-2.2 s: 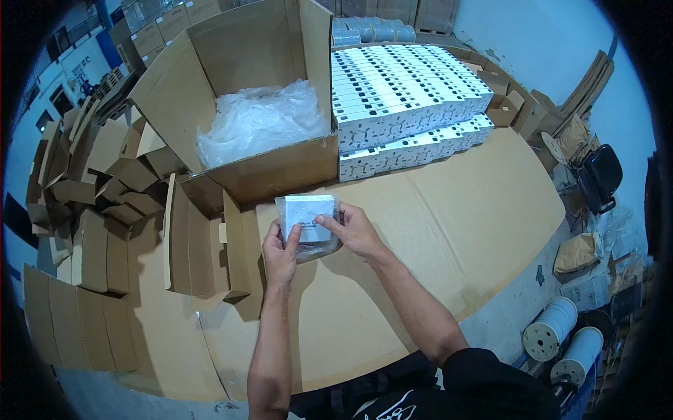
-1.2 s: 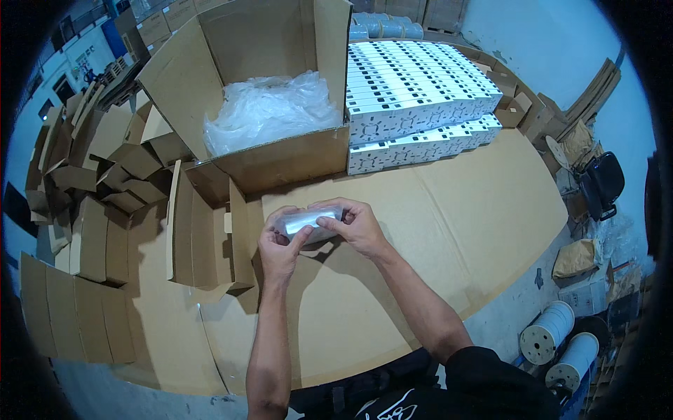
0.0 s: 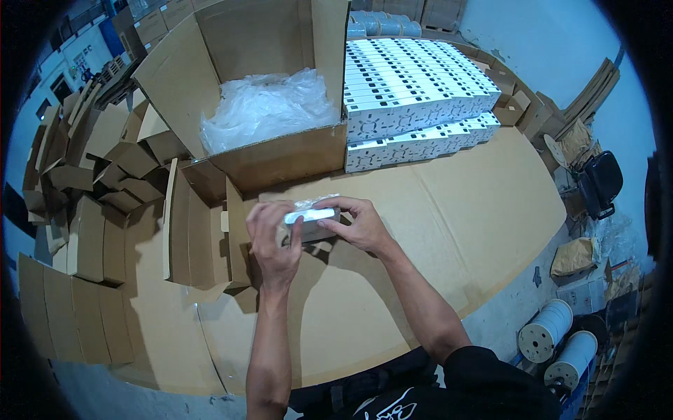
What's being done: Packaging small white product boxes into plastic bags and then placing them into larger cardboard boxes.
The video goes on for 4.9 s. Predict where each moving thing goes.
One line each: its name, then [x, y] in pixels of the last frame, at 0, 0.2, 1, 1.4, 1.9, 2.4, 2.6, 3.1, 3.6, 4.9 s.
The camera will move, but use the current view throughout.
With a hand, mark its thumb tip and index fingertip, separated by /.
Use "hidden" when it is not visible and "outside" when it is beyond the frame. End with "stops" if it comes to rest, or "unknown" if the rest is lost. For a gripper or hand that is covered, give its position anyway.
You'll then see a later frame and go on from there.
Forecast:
white product box in plastic bag: [311, 220] [317, 221] [306, 220] [211, 173] [205, 184] [209, 196] [214, 193] stops
left hand: [299, 220]/[291, 208] [309, 228]/[306, 213] [311, 230]/[292, 208] [305, 258]/[290, 240] [306, 257]/[293, 240] [309, 255]/[294, 239] [310, 256]/[297, 240] [306, 243]/[299, 232] [292, 232]/[289, 218] [288, 224]/[285, 215]
right hand: [323, 223]/[316, 207] [323, 224]/[317, 207] [328, 219]/[318, 207] [245, 173]/[242, 157] [229, 179]/[220, 171] [225, 187]/[225, 179] [228, 195]/[231, 182] [269, 208]/[266, 195] [414, 146]/[412, 138] [492, 126]/[490, 112]

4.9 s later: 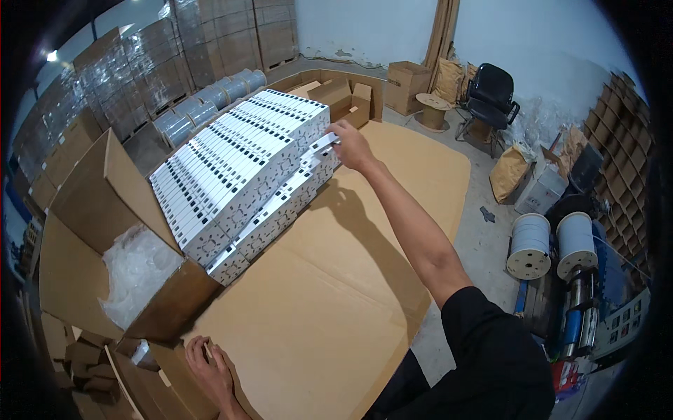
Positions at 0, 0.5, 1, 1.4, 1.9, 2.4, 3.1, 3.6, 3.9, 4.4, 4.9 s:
small white product box: [325, 144] [283, 224] [204, 332] [206, 326] [210, 333] stops
clear plastic bag: hidden hidden hidden hidden hidden hidden hidden [129, 223] [86, 218] [242, 366] [264, 373]
left hand: [213, 350]/[206, 344] [212, 341]/[201, 332] [201, 338]/[202, 330] [211, 338]/[198, 328] [217, 344]/[205, 334] [205, 349]/[178, 340] [128, 233]/[126, 226] [114, 215]/[114, 213] [70, 211]/[69, 211] [204, 367]/[204, 364] [226, 375]/[223, 375]
right hand: [336, 144]/[326, 133] [298, 223]/[295, 209] [234, 329]/[214, 320] [233, 320]/[227, 309] [235, 323]/[229, 305] [247, 317]/[226, 296] [257, 311]/[242, 303] [258, 308]/[247, 302] [253, 307]/[244, 301] [271, 338]/[263, 326] [279, 360]/[286, 360]

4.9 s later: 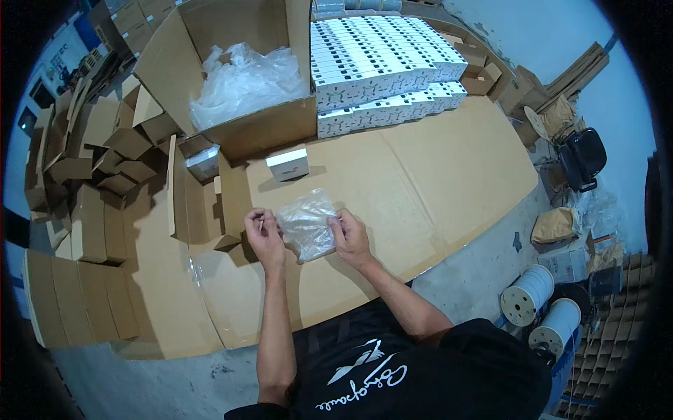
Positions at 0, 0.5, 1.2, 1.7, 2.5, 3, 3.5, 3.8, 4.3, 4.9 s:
small white product box: [287, 164] [287, 164] [287, 164] [287, 164] [287, 164] [287, 164] [287, 164] [289, 162] [291, 161] [296, 144]
clear plastic bag: [307, 225] [315, 234] [305, 229] [309, 229] [308, 218] [304, 223] [302, 220] [294, 204] [285, 196] [288, 195]
left hand: [273, 210]/[268, 209] [302, 228]/[297, 234] [285, 217]/[285, 220] [315, 227]/[290, 213] [309, 211]/[286, 203] [310, 214]/[287, 204] [318, 219]/[285, 196] [311, 213]/[283, 198] [300, 205]/[272, 186] [301, 205]/[275, 188]
right hand: [328, 219]/[331, 224] [327, 214]/[327, 219] [327, 212]/[328, 219] [323, 209]/[325, 197] [326, 199]/[327, 190] [306, 209]/[305, 198] [297, 203]/[285, 205] [307, 160]/[294, 145] [310, 163]/[304, 149] [319, 152]/[324, 144]

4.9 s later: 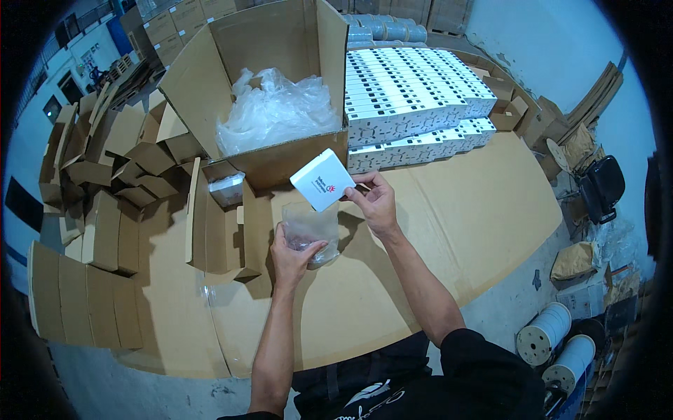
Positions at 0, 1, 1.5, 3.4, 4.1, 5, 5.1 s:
small white product box: [323, 180] [309, 217] [314, 225] [318, 227] [321, 225] [317, 229] [314, 230]
left hand: [325, 243]/[299, 223] [308, 225]/[300, 222] [305, 215]/[298, 211] [306, 217]/[296, 217] [303, 219]/[289, 207] [315, 228]/[309, 216] [315, 229]/[311, 216]
right hand: [347, 190]/[352, 182] [332, 205]/[331, 192] [326, 206]/[319, 201] [329, 215]/[332, 206] [333, 228]/[326, 214] [333, 229]/[325, 216] [331, 230]/[324, 219]

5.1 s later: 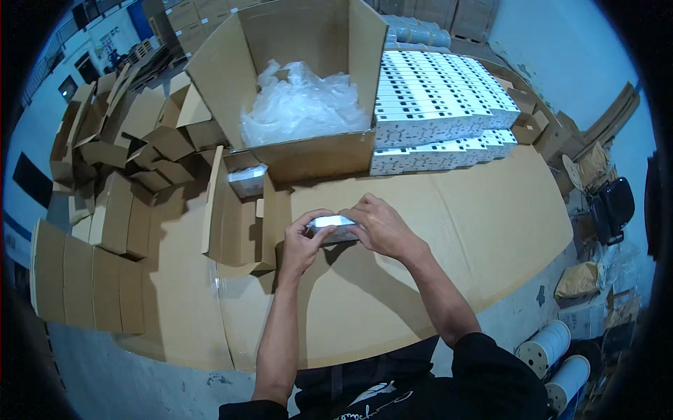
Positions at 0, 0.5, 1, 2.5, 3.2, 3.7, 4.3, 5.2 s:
small white product box: [333, 228] [303, 185] [249, 172] [247, 184] stops
clear plastic bag: [333, 229] [301, 186] [247, 173] [247, 184] stops
small white product box: hidden hidden hidden hidden hidden [475, 128] [489, 146] [334, 195]
left hand: [334, 227]/[330, 214] [324, 276]/[304, 252] [312, 312]/[308, 300] [332, 250]/[329, 230] [330, 211]/[330, 197] [330, 211]/[330, 197] [330, 209]/[330, 197] [313, 191]/[316, 189]
right hand: [350, 230]/[344, 218] [329, 190]/[325, 175] [274, 172]/[271, 159] [328, 205]/[324, 188] [482, 133]/[483, 116] [477, 135]/[480, 116] [489, 157]/[493, 143] [346, 206]/[339, 189]

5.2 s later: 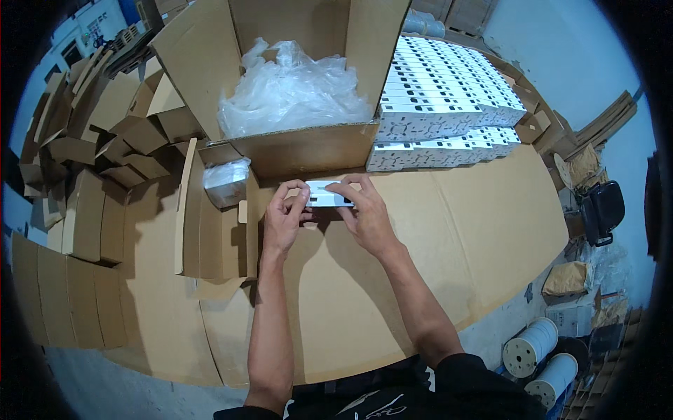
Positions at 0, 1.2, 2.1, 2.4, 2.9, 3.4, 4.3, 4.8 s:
clear plastic bag: hidden hidden [282, 54] [277, 23] [313, 154] [323, 223] [326, 234] [335, 248]
left hand: [301, 189]/[304, 186] [306, 197]/[289, 180] [278, 50]/[272, 45] [269, 21]/[264, 17] [292, 157]/[284, 142] [328, 220]/[309, 207] [294, 215]/[302, 221] [303, 217]/[308, 223]
right hand: [340, 206]/[333, 188] [363, 205]/[356, 179] [363, 202]/[361, 184] [363, 203]/[361, 180] [368, 195]/[373, 181] [342, 220]/[343, 219] [353, 213]/[356, 205] [357, 242]/[357, 232]

